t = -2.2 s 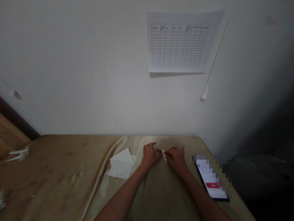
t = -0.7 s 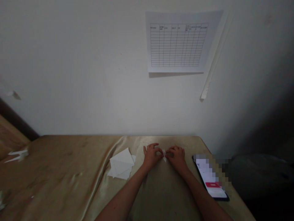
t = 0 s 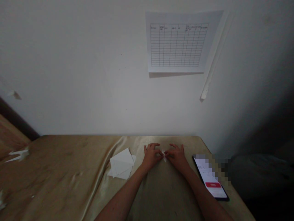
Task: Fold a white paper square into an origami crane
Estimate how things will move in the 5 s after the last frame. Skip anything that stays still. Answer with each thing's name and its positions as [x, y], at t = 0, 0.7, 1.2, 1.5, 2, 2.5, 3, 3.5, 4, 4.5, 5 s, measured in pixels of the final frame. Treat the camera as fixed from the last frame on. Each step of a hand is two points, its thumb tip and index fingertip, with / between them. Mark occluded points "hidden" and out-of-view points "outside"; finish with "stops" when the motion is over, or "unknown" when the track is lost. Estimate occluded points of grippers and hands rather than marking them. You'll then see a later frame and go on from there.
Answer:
left hand: [162, 158]/[163, 156] [163, 158]/[163, 157] [162, 160]/[163, 158] [162, 159]/[163, 157] [162, 159]/[163, 157] [164, 159]/[163, 157] [163, 159]/[163, 157] [164, 159]/[163, 157] [165, 164]/[163, 157] [163, 159]/[163, 153] [163, 159]/[162, 150]

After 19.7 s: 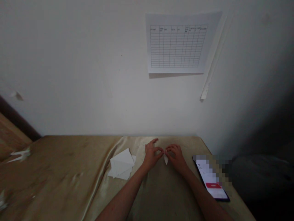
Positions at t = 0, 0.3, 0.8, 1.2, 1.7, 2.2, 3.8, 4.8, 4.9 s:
small folded white paper crane: [166, 157] [165, 156] [166, 156] [165, 152] [166, 149] [164, 154] [164, 154] [164, 157] [164, 156]
right hand: [166, 152]/[166, 153] [165, 153]/[165, 152] [165, 153]/[165, 150] [165, 153]/[167, 155] [169, 150]/[169, 152] [167, 154]/[167, 154] [167, 154]/[167, 156] stops

